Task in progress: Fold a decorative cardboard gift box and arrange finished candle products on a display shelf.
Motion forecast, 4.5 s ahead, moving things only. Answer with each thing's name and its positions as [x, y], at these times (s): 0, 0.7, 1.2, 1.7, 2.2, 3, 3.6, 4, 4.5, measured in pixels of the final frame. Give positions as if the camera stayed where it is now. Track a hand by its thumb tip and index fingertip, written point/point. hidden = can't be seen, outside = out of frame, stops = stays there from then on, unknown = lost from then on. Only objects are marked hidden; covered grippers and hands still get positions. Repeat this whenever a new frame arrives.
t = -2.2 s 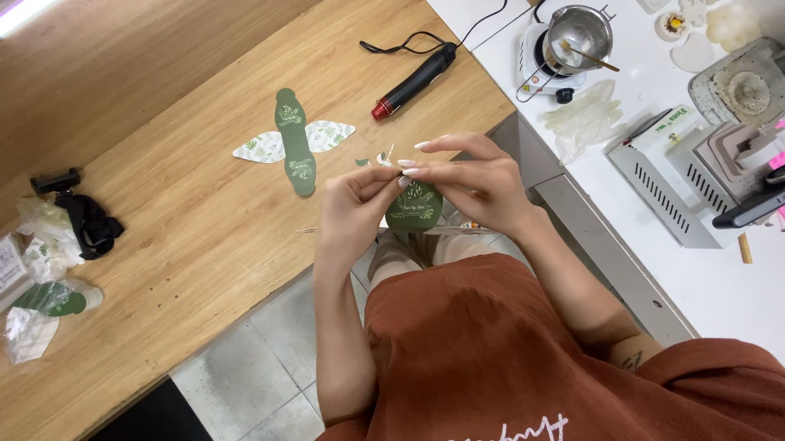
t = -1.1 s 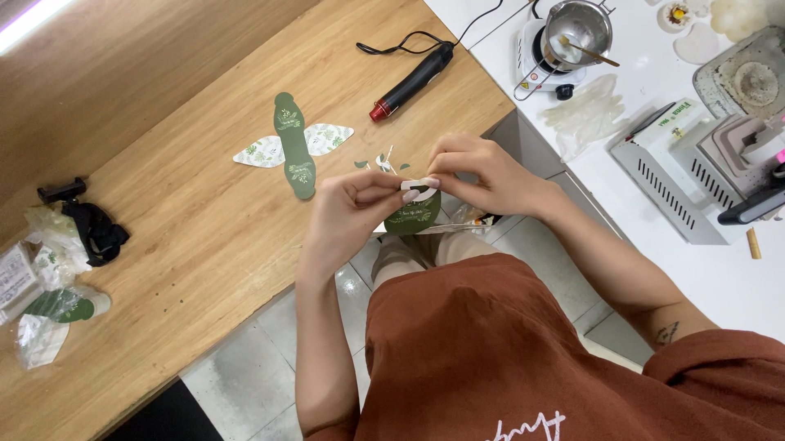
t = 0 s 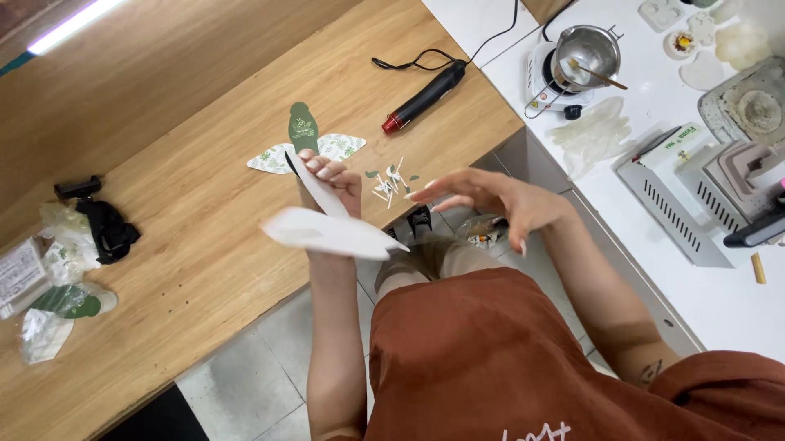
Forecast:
green and white leaf-print cardboard gift box: [331, 223] [425, 199] [424, 208] [423, 212] [430, 224] [426, 217] [441, 230] [440, 230] [426, 222]
left hand: [297, 167]/[303, 161] [230, 159]/[239, 137] [405, 178]/[403, 159] [402, 181]/[402, 163] [405, 189]/[407, 173] [396, 183]/[415, 192] [428, 214]/[428, 215] [425, 211]/[423, 212] [423, 197]/[423, 167]
right hand: [500, 260]/[424, 189] [444, 162]/[435, 150] [430, 168]/[419, 159] [432, 170]/[423, 162] [438, 183]/[432, 181] [438, 187]/[425, 177] [446, 186]/[435, 177] [436, 204]/[442, 195] [428, 171]/[435, 176]

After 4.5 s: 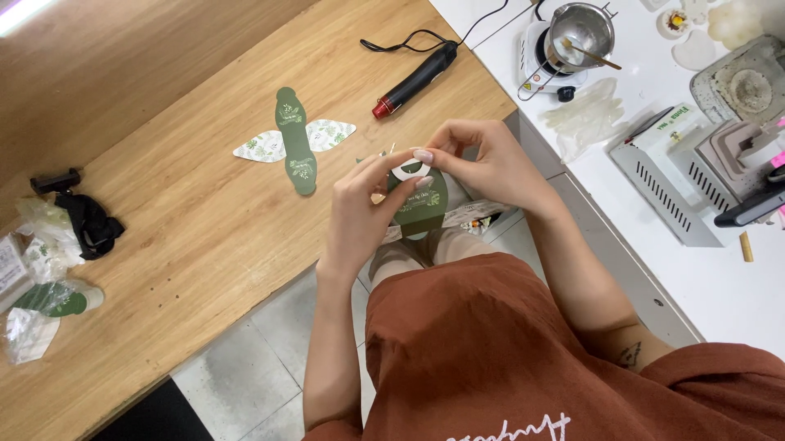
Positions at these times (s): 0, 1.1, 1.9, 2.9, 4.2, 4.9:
green and white leaf-print cardboard gift box: [420, 208] [412, 118] [374, 165] [380, 160] [393, 179] [378, 174]
left hand: [416, 183]/[416, 152] [347, 145]/[315, 129] [343, 191]/[334, 107] [330, 160]/[358, 111] [351, 146]/[386, 109] [328, 154]/[359, 124]
right hand: [421, 156]/[428, 161] [485, 122]/[489, 113] [420, 223]/[402, 204] [430, 192]/[445, 168] [447, 146]/[427, 126] [452, 149]/[449, 114]

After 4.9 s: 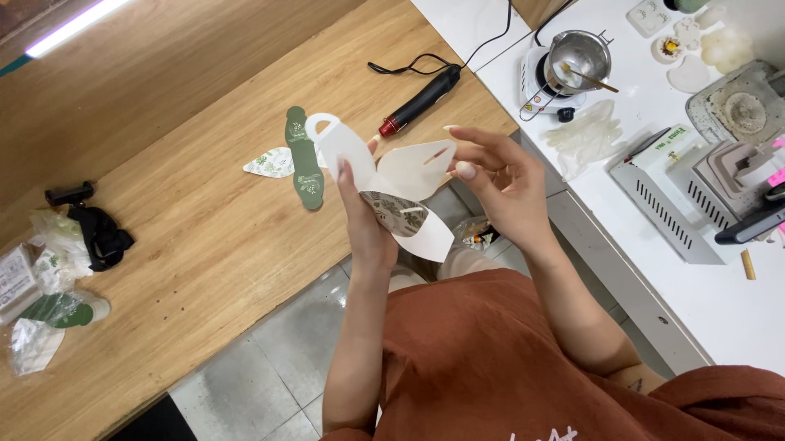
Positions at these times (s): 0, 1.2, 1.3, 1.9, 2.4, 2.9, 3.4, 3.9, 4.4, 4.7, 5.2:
green and white leaf-print cardboard gift box: [386, 190] [417, 208] [417, 199] [425, 180] [429, 190] [436, 196] [440, 195] [438, 195] [436, 192] stops
left hand: [339, 170]/[368, 142] [352, 171]/[390, 138] [361, 193]/[392, 142] [444, 197]/[405, 155] [443, 205]/[407, 148] [447, 202]/[425, 151] [450, 209]/[423, 151] [449, 208]/[419, 150] [449, 203]/[416, 148] [445, 201]/[416, 152] [443, 199]/[416, 151]
right hand: [458, 167]/[455, 134] [464, 205]/[465, 199] [462, 198]/[461, 197] [477, 170]/[479, 138] [491, 154]/[487, 144] [497, 164]/[495, 146] [499, 163]/[497, 145] [493, 163]/[490, 143] stops

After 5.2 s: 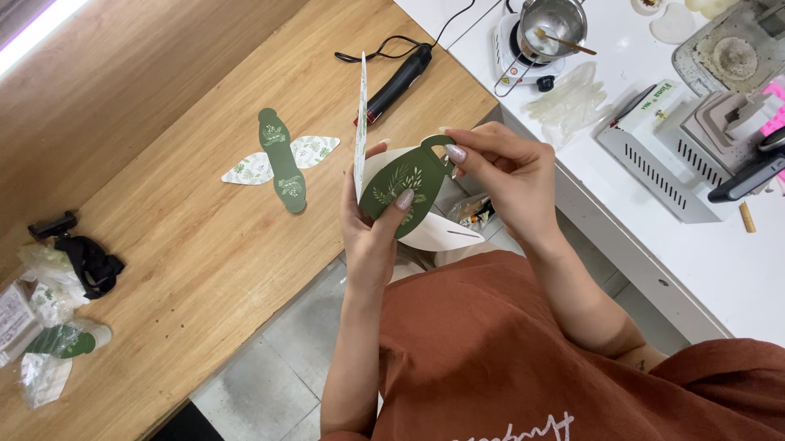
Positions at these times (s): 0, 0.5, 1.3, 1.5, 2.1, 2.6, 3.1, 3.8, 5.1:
green and white leaf-print cardboard gift box: [399, 187] [398, 187] [386, 190] [373, 186] [326, 192] [299, 238] [307, 249] [301, 254] [307, 246]
left hand: [411, 195]/[379, 148] [410, 197]/[382, 148] [398, 203]/[372, 157] [384, 198]/[359, 153] [286, 290]/[296, 322] [124, 417]/[93, 417] [285, 280]/[266, 285] [287, 273]/[248, 271] [302, 265]/[290, 250]
right hand: [455, 153]/[449, 132] [456, 154]/[453, 133] [435, 170]/[434, 170] [420, 167]/[417, 168] [353, 183]/[351, 176] [311, 231]/[311, 228] [314, 248]/[316, 243] [315, 247]/[311, 244] [317, 244]/[321, 242]

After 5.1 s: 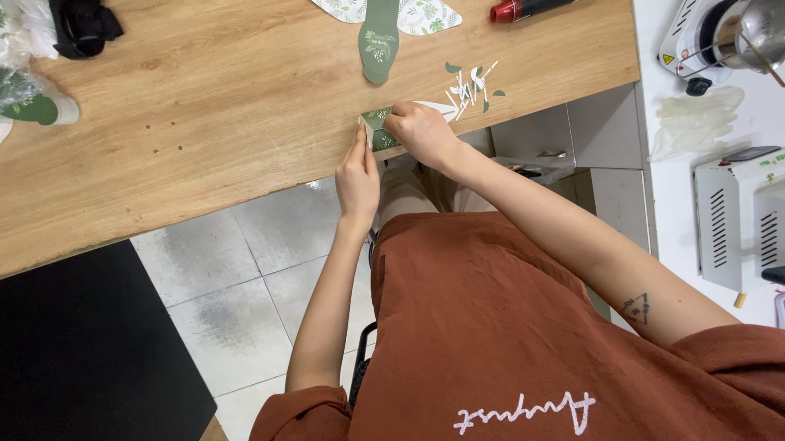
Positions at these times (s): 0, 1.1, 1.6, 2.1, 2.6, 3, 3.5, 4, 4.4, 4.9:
green and white leaf-print cardboard gift box: [381, 127] [388, 125] [389, 124] [392, 126] [394, 130] [394, 127] [392, 128] [395, 126] stops
left hand: [367, 146]/[360, 121] [388, 140]/[383, 118] [384, 133]/[384, 118] [380, 132]/[384, 116] [377, 135]/[385, 129] [380, 135]/[386, 130] [380, 136]/[390, 130] [386, 132]/[394, 125] [388, 130]/[388, 125] [393, 147]/[367, 99]
right hand: [392, 130]/[398, 130] [398, 128]/[392, 101] [400, 123]/[397, 98] [404, 126]/[399, 101] [410, 131]/[404, 109] [403, 129]/[407, 129] [404, 123]/[408, 124] [403, 118]/[406, 121] [403, 116]/[408, 121] [451, 110]/[473, 87]

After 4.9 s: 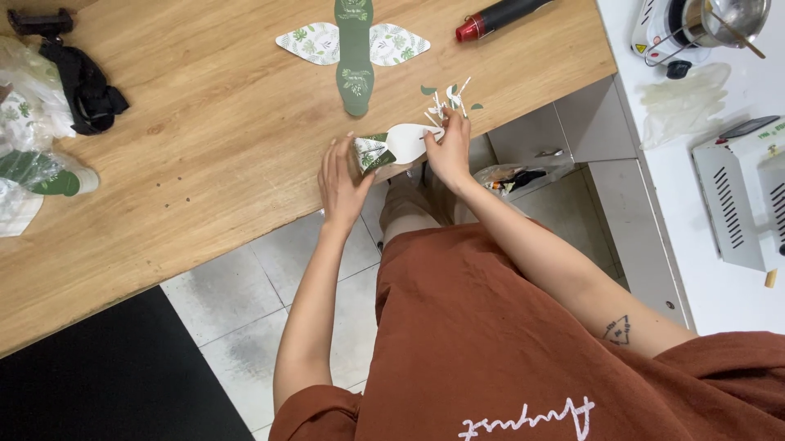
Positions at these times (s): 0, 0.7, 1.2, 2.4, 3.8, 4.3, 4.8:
green and white leaf-print cardboard gift box: [380, 149] [387, 157] [402, 137] [375, 144] [379, 145] stops
left hand: [378, 174]/[345, 134] [389, 153]/[367, 120] [384, 145]/[385, 124] [363, 142]/[354, 127] [364, 152]/[353, 132] [371, 154]/[369, 131] [373, 158]/[374, 135]
right hand: [429, 131]/[446, 106] [411, 166]/[407, 149] [424, 130]/[423, 135] [389, 142]/[385, 136] stops

